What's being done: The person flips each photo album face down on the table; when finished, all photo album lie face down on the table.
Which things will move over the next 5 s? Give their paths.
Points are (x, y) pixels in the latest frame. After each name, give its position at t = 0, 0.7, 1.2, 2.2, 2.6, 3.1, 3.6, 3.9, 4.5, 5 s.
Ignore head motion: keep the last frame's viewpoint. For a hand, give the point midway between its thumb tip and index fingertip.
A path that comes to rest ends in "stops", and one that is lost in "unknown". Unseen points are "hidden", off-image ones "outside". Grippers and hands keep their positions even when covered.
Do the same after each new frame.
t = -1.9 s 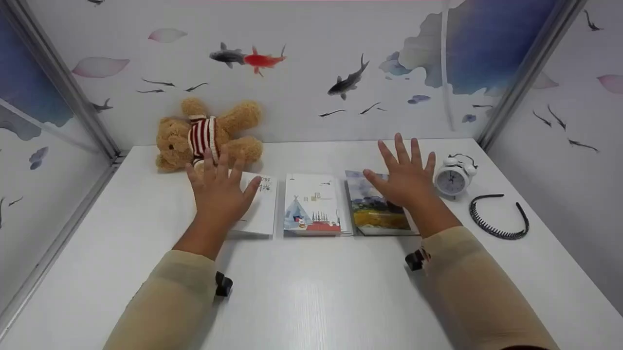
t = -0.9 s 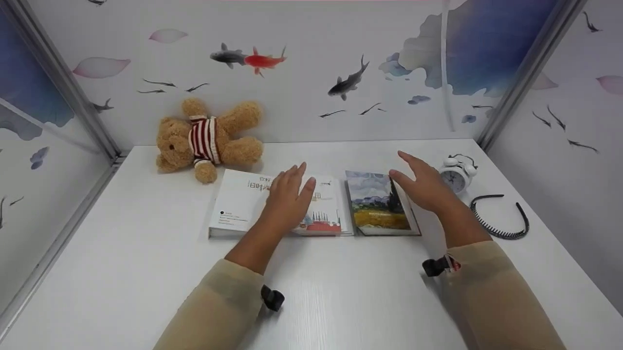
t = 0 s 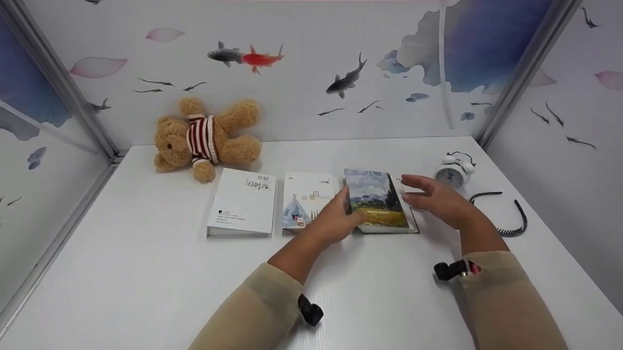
landscape painting photo album: (378, 201) (378, 199) (375, 187) (383, 185) (388, 189) (389, 193) (388, 198) stops
left hand: (360, 197) (363, 204) (371, 180) (381, 181) (387, 196) (393, 212) (393, 218) (392, 219) (365, 193) (300, 180)
right hand: (405, 188) (399, 206) (385, 192) (399, 165) (410, 165) (412, 178) (411, 190) (408, 193) (387, 181) (342, 178)

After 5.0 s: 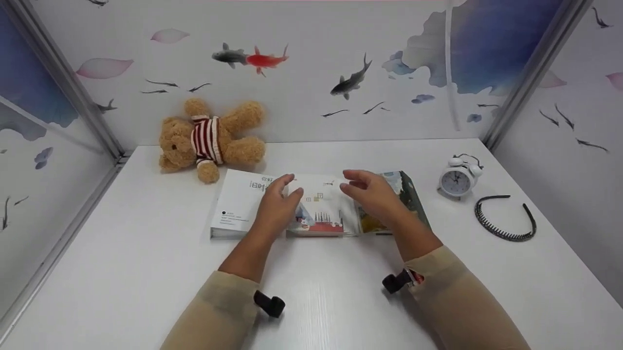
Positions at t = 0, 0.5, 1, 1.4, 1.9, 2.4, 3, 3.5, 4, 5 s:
teepee illustration photo album with blue spine: (319, 205) (319, 205) (319, 205) (313, 203) (312, 197) (311, 195) (315, 197) (318, 199) (319, 202) (318, 204)
left hand: (304, 181) (295, 186) (296, 190) (288, 186) (298, 175) (312, 176) (308, 184) (314, 197) (320, 211) (319, 212)
right hand: (346, 180) (340, 185) (335, 193) (326, 197) (321, 194) (323, 177) (327, 178) (332, 180) (332, 192) (335, 199)

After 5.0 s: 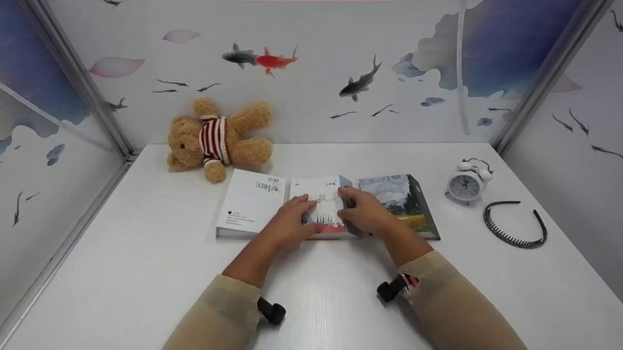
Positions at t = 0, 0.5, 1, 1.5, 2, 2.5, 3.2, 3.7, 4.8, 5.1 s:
white photo album with black lettering: (251, 204) (251, 204) (251, 204) (251, 204) (251, 203) (246, 200) (247, 196) (262, 197) (247, 203) (242, 206)
left hand: (325, 214) (320, 204) (264, 179) (230, 201) (234, 206) (226, 194) (244, 189) (248, 193) (245, 209) (243, 209)
right hand: (341, 201) (337, 197) (294, 192) (271, 196) (266, 204) (264, 204) (262, 187) (274, 182) (266, 197) (268, 203)

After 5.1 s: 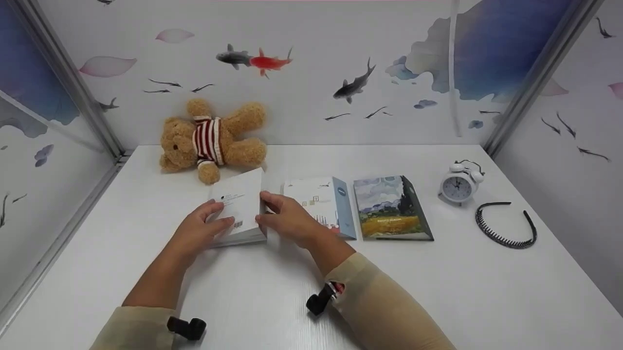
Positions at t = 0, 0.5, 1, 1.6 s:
left hand: (237, 211) (228, 188) (239, 155) (265, 163)
right hand: (263, 204) (265, 187) (335, 141) (355, 157)

